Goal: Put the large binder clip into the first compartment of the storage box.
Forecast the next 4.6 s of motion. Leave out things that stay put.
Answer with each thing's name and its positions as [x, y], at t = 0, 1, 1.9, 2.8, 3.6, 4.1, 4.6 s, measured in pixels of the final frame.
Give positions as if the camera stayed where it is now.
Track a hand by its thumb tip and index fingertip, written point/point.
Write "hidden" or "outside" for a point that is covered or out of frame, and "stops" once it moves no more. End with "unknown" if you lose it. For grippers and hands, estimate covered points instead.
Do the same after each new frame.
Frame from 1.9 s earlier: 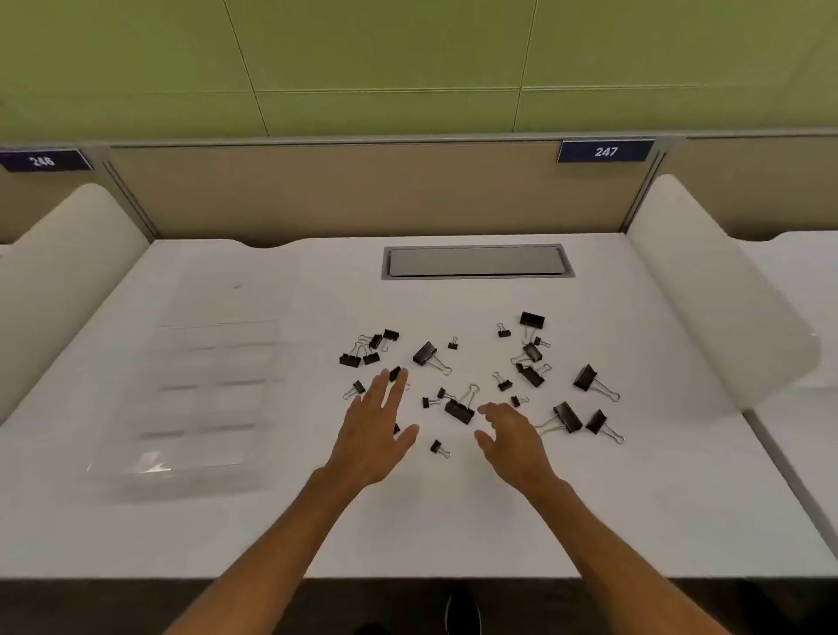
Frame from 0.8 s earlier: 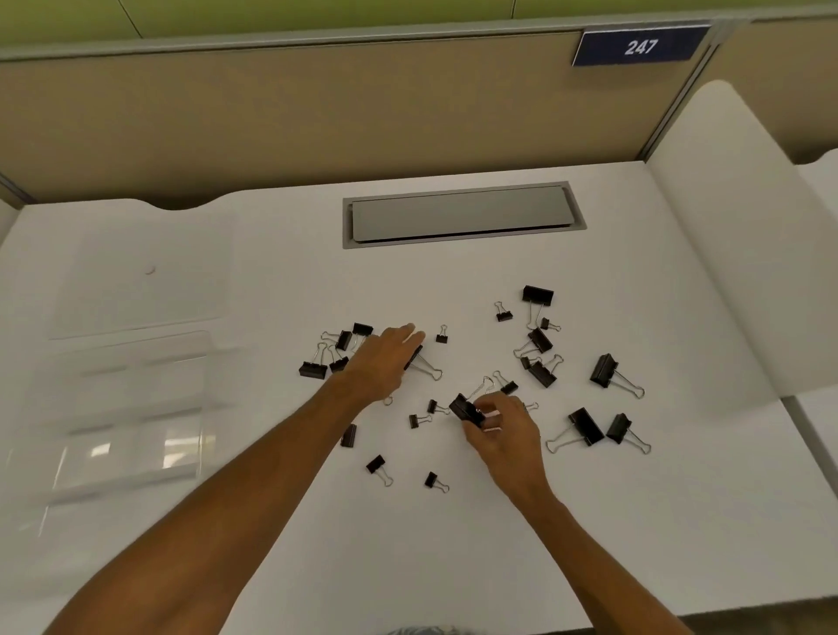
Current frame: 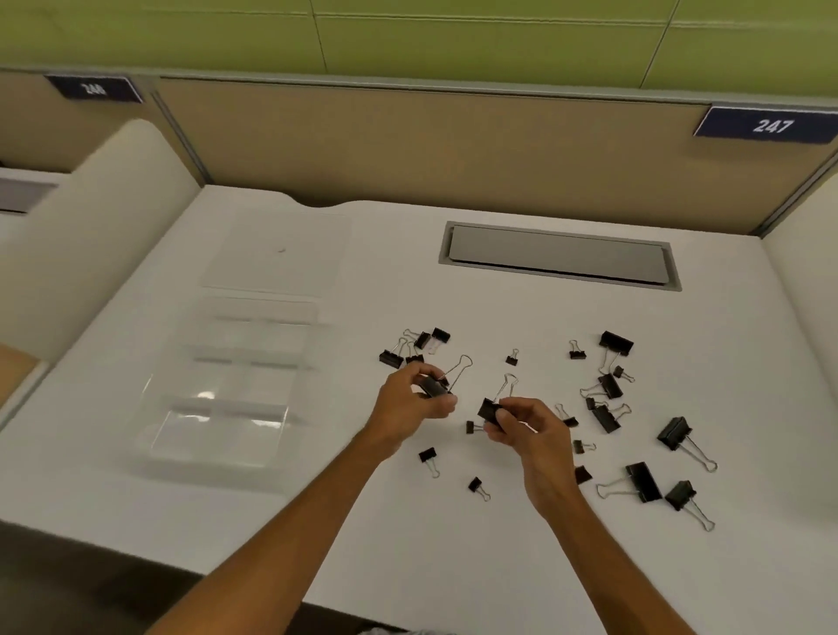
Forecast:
large black binder clip: [439, 384] [208, 408] [189, 320] [216, 335] stops
large black binder clip: [494, 408] [269, 415] [228, 324] [228, 335] [242, 338] stops
left hand: [456, 401]/[444, 378] [191, 416]/[192, 404] [180, 313]/[174, 309] [207, 309]/[202, 310] [198, 317]/[210, 304] [270, 377]/[284, 357] [397, 498]/[409, 467]
right hand: [502, 413]/[504, 402] [272, 418]/[279, 404] [227, 319]/[236, 311] [232, 317]/[237, 318] [240, 328]/[241, 328] [320, 389]/[319, 389] [475, 527]/[473, 517]

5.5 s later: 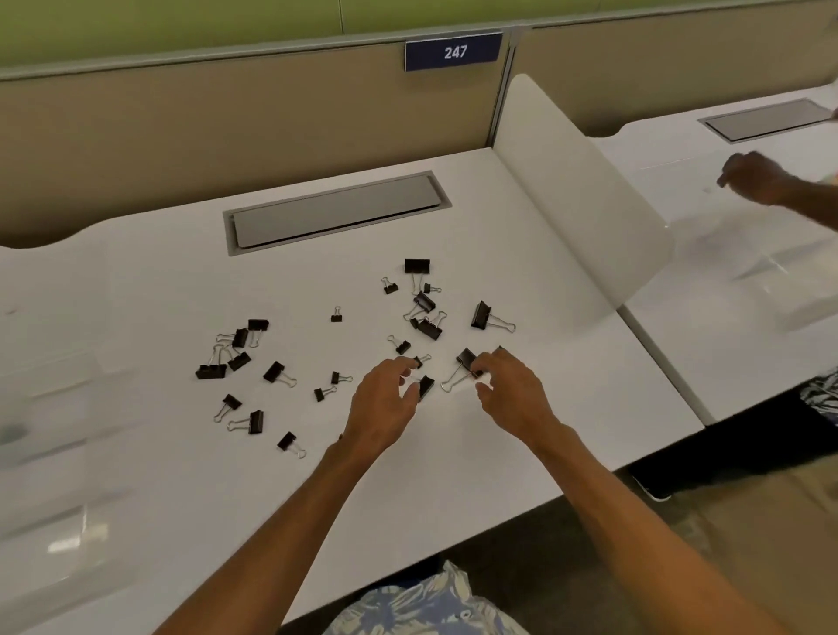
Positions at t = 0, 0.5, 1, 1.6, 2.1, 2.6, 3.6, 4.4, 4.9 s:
large black binder clip: [465, 363] [454, 368] [457, 338] [440, 342] [437, 344] [410, 359] [96, 563] outside outside
large black binder clip: [484, 316] [484, 316] [484, 316] [481, 315] [477, 316] [456, 315] [171, 489] outside outside
left hand: [416, 383]/[417, 363] [424, 349]/[424, 336] [450, 330]/[442, 332] [434, 327]/[438, 325] [442, 331]/[440, 332] [422, 358]/[415, 356] [29, 613]/[40, 597] outside outside
right hand: [483, 385]/[475, 369] [483, 363]/[448, 348] [450, 347]/[458, 321] [481, 317]/[486, 296] [475, 320]/[475, 298] [456, 297]/[455, 311] [169, 500]/[175, 486] outside outside

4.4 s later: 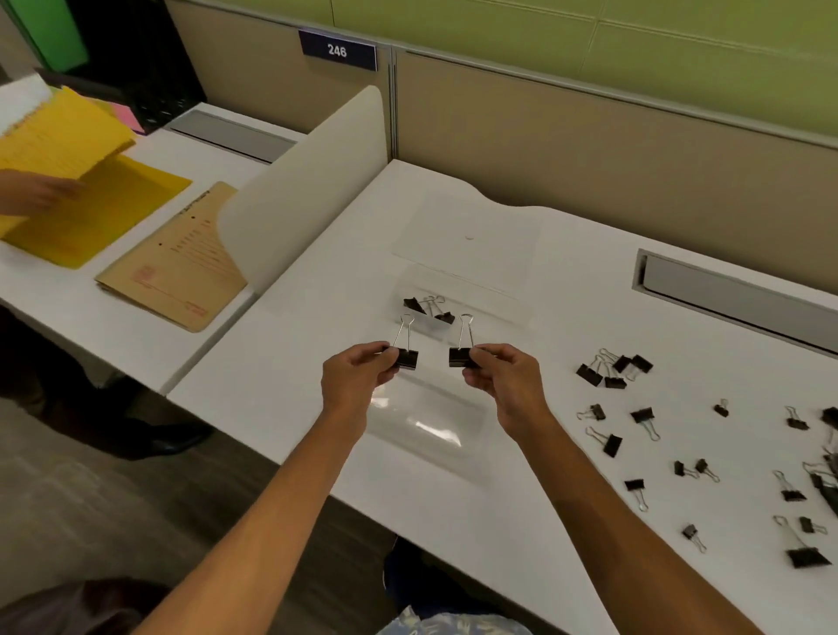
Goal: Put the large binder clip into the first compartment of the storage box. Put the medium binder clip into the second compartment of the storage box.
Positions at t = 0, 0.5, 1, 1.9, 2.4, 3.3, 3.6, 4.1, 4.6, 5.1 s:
large black binder clip: [406, 354] [426, 295] [423, 301] hidden hidden hidden hidden hidden hidden hidden
large black binder clip: [462, 352] [457, 306] [448, 300] [442, 296] hidden hidden hidden hidden hidden hidden
left hand: [396, 355]/[389, 347] [426, 287]/[415, 285] [428, 274]/[419, 287] [420, 271]/[422, 274] [454, 313]/[462, 287] [680, 568]/[689, 517] [754, 614]/[764, 568] [815, 546]/[812, 510] outside/[831, 456] outside/[827, 415]
right hand: [474, 357]/[474, 354] [465, 299]/[473, 303] [464, 291]/[468, 293] [462, 295]/[460, 290] [486, 339]/[499, 327] [754, 616]/[761, 592] outside outside outside outside

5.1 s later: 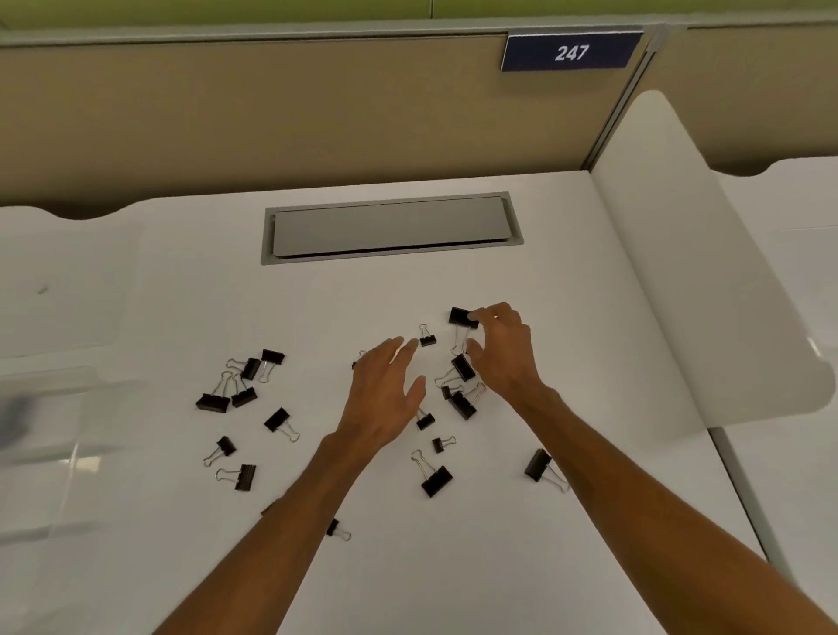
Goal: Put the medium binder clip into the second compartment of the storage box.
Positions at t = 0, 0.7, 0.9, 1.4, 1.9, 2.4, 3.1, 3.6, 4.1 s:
large black binder clip: [462, 319] [465, 315] [472, 309] [424, 368] [287, 450] [104, 520] outside outside outside
left hand: [421, 374]/[411, 338] [418, 365]/[406, 334] [416, 363]/[404, 330] [366, 412]/[347, 373] [180, 507]/[157, 468] outside outside outside outside
right hand: [472, 340]/[474, 316] [469, 320]/[469, 307] [468, 315]/[479, 299] [432, 381]/[424, 356] [261, 470]/[270, 446] [64, 549]/[56, 537] outside outside outside

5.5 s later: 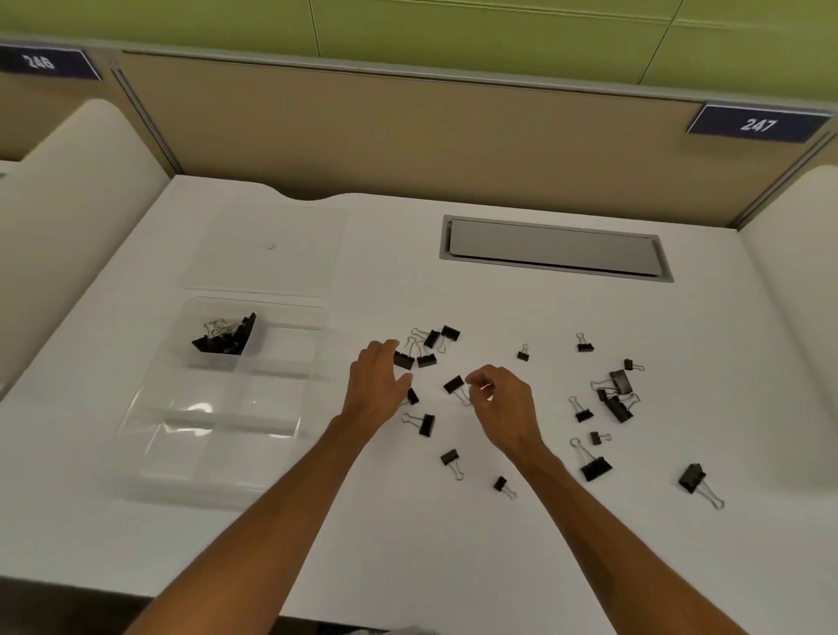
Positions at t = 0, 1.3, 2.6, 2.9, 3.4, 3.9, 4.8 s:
medium black binder clip: [403, 359] [466, 383] [544, 410] [487, 409] [302, 370] [266, 338] [275, 351]
medium black binder clip: [619, 408] [619, 408] [608, 404] [541, 391] [367, 355] [295, 333] [297, 346]
left hand: [409, 373]/[395, 343] [473, 400]/[466, 371] [562, 416]/[545, 399] [493, 399]/[482, 397] [298, 369]/[294, 366] [262, 328]/[264, 324] [273, 317]/[277, 313]
right hand: [476, 387]/[467, 381] [544, 415]/[536, 408] [607, 412]/[613, 402] [537, 406]/[551, 365] [373, 367]/[367, 349] [292, 338]/[294, 330] [313, 330]/[304, 324]

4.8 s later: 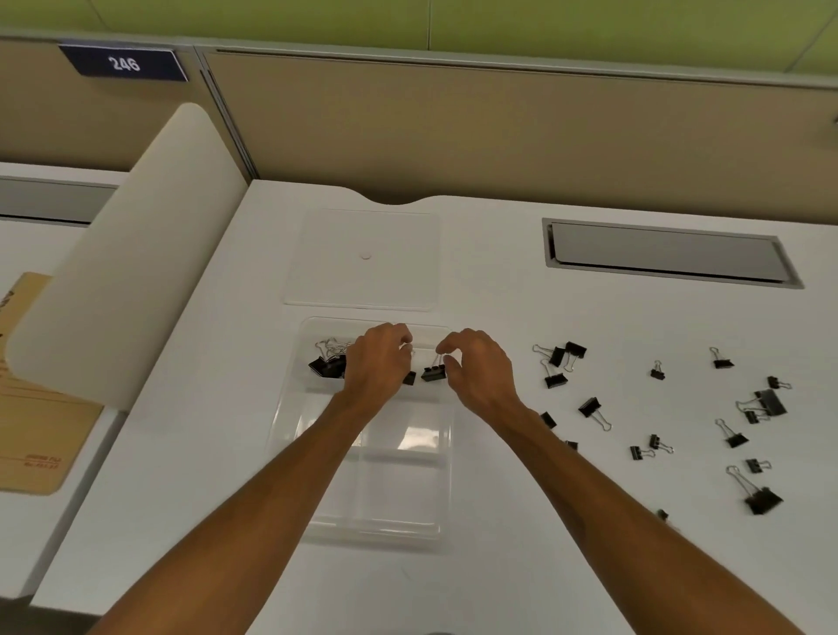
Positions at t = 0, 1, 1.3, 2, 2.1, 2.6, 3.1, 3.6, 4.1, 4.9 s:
medium black binder clip: [409, 377] [438, 384] [438, 384] hidden hidden hidden hidden hidden hidden hidden
medium black binder clip: [435, 372] [463, 385] [463, 385] hidden hidden hidden hidden hidden hidden hidden
medium black binder clip: outside outside outside outside outside outside outside outside [680, 503] [441, 492]
medium black binder clip: [769, 402] [769, 402] [769, 402] [769, 402] [769, 402] [773, 403] [799, 400] [734, 438] [574, 463] [368, 486]
left hand: [406, 341]/[407, 336] [691, 416]/[695, 408] [748, 439]/[751, 430] [784, 435]/[785, 418] [787, 432]/[787, 416] [807, 418]/[779, 383] [831, 415]/[810, 388] [785, 447]/[759, 437] [588, 469]/[587, 470] [358, 487]/[352, 488]
right hand: [452, 355]/[441, 348] [754, 435]/[738, 430] [824, 473]/[811, 459] outside outside outside outside [826, 473]/[837, 475] [683, 487]/[676, 484] [456, 488]/[451, 482]

